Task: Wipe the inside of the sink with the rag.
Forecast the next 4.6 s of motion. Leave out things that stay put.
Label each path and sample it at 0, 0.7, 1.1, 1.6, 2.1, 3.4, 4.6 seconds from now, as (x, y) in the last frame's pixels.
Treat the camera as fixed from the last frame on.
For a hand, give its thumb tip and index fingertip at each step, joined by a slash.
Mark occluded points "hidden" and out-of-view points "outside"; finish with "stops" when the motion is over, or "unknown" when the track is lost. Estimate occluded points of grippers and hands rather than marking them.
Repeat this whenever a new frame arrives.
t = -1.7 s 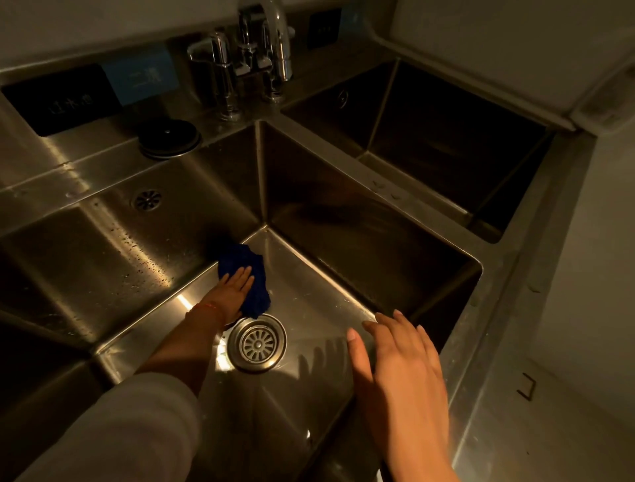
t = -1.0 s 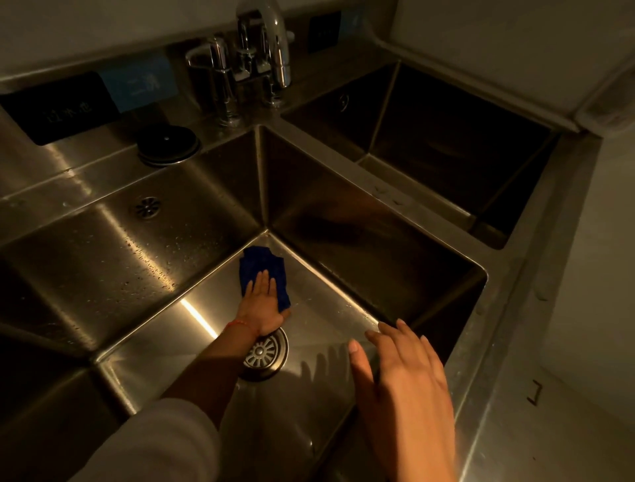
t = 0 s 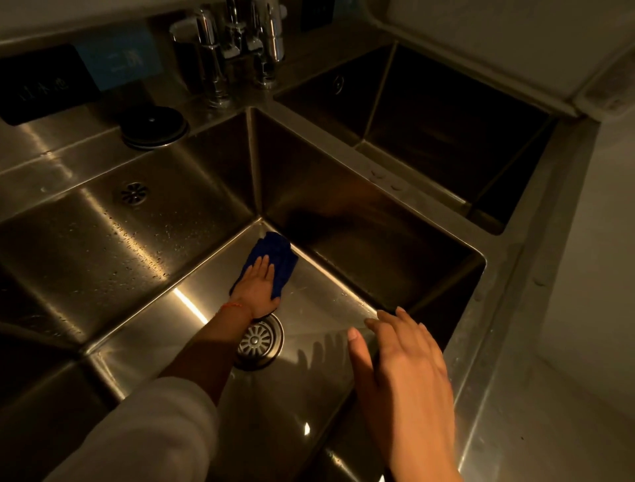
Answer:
blue rag: (270, 261) (270, 270) (273, 273) (271, 270) (280, 276) (317, 297) (323, 307)
left hand: (277, 294)/(269, 260) (269, 297)/(269, 265) (278, 303)/(273, 266) (275, 287)/(273, 259) (279, 295)/(284, 265) (311, 312)/(318, 284) (313, 328)/(328, 296)
right hand: (344, 341)/(362, 330) (393, 287)/(397, 273) (388, 287)/(390, 276) (386, 288)/(388, 277) (385, 289)/(390, 280) (386, 288)/(392, 278) (458, 301)/(447, 282)

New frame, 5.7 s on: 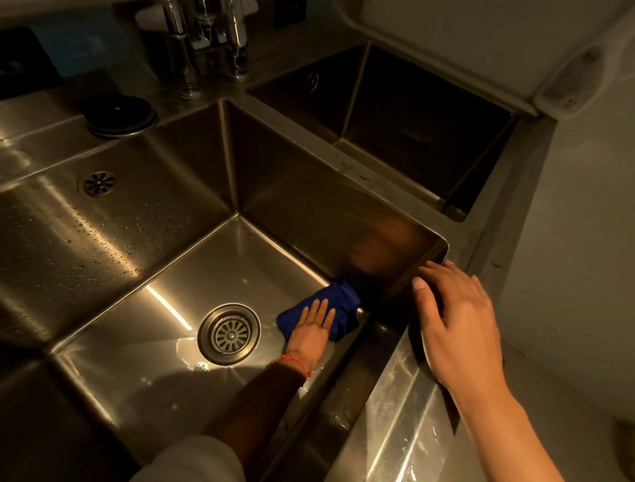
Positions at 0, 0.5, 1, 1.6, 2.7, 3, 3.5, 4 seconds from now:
blue rag: (321, 310) (327, 318) (317, 320) (315, 319) (293, 348) (300, 334) (304, 327) (292, 346)
left hand: (315, 327)/(331, 300) (319, 328)/(343, 315) (309, 341)/(331, 310) (314, 329)/(330, 306) (294, 363)/(305, 334) (301, 347)/(312, 319) (301, 338)/(317, 314) (282, 357)/(304, 331)

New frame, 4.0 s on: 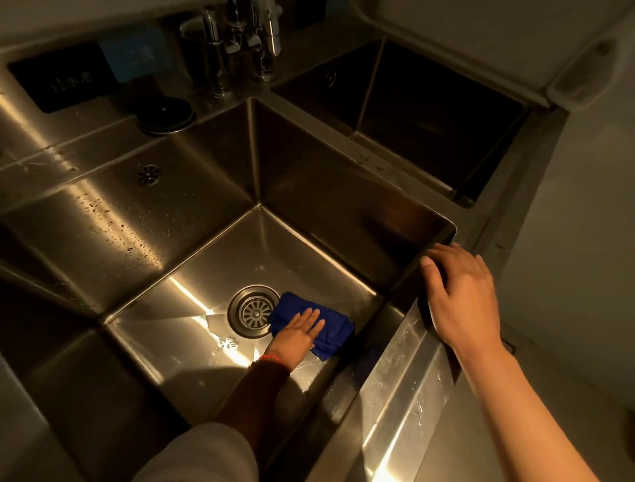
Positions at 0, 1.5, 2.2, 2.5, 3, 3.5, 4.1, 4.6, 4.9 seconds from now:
blue rag: (312, 324) (296, 348) (279, 350) (264, 350) (240, 353) (227, 353) (214, 324) (211, 315) (208, 319)
left hand: (303, 333)/(322, 310) (292, 361)/(306, 334) (285, 367)/(281, 336) (277, 395)/(269, 372) (251, 358)/(238, 335) (247, 359)/(228, 331) (227, 335)/(214, 305) (222, 327)/(211, 297) (218, 332)/(207, 302)
right hand: (426, 257)/(423, 249) (414, 261)/(415, 248) (380, 274)/(378, 260) (381, 274)/(380, 259) (378, 276)/(380, 262) (377, 279)/(378, 264) stops

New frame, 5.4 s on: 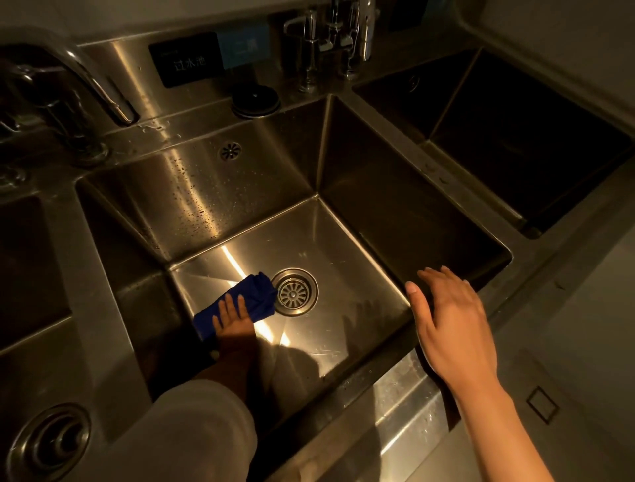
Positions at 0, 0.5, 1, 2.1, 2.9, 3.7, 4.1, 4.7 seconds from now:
blue rag: (236, 305) (231, 304) (219, 283) (222, 288) (240, 314) (270, 337) (282, 345) (284, 345)
left hand: (253, 319)/(238, 292) (246, 316)/(234, 290) (227, 297)/(222, 266) (227, 299)/(225, 273) (251, 325)/(245, 299) (275, 354)/(280, 323) (290, 363)/(293, 332) (278, 379)/(274, 348)

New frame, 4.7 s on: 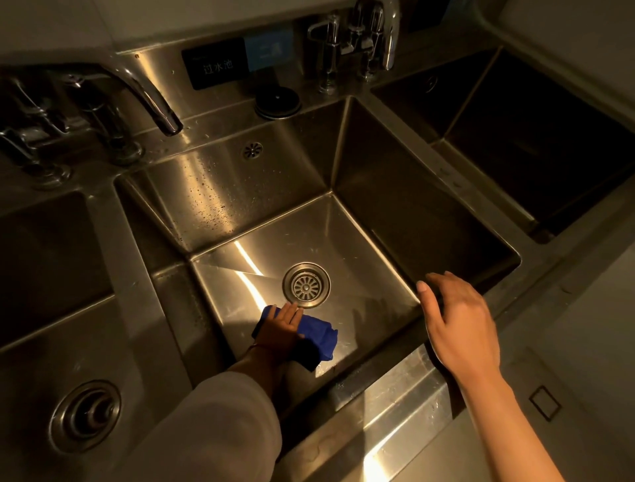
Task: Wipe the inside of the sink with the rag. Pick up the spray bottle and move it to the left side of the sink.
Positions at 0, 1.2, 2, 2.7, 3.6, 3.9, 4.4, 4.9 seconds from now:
blue rag: (298, 335) (297, 330) (317, 285) (303, 271) (425, 284) (568, 295) outside outside
left hand: (292, 366)/(288, 337) (306, 331)/(307, 315) (307, 283)/(324, 252) (318, 283)/(337, 227) (380, 356)/(408, 283) (498, 351)/(563, 290) outside outside
right hand: (420, 287)/(423, 279) (422, 288)/(424, 279) (379, 302)/(387, 277) (316, 301)/(335, 239) (424, 334)/(458, 285) (589, 346)/outside outside outside

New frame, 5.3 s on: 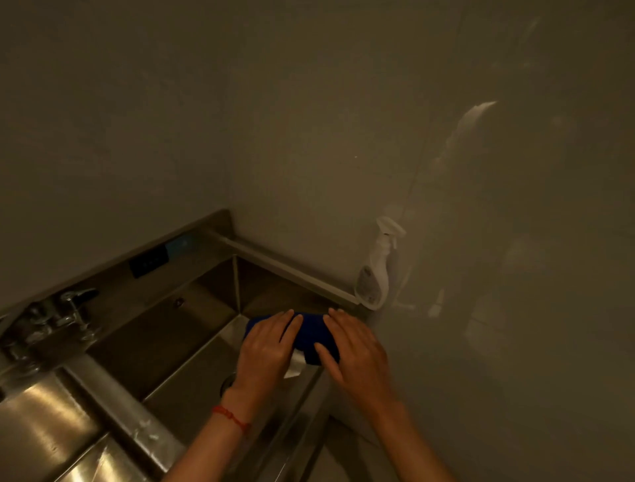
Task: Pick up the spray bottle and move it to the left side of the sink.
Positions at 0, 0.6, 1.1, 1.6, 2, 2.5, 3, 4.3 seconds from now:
blue rag: (300, 336) (343, 285) (355, 265) (351, 253) (352, 253) (350, 255) (349, 253) (327, 248)
white spray bottle: (377, 270) (377, 270) (377, 270) (372, 274) (372, 275) (374, 273) (375, 271) (359, 269)
left hand: (286, 356)/(293, 325) (335, 282)/(335, 273) (347, 261)/(343, 254) (342, 250)/(341, 244) (345, 247)/(343, 242) (343, 248)/(342, 244) (342, 246)/(342, 242) (320, 242)/(320, 238)
right hand: (318, 341)/(326, 318) (385, 263)/(382, 257) (393, 240)/(390, 229) (392, 248)/(390, 224) (390, 253)/(390, 224) (392, 243)/(396, 213) (398, 233)/(391, 220) (371, 221)/(366, 211)

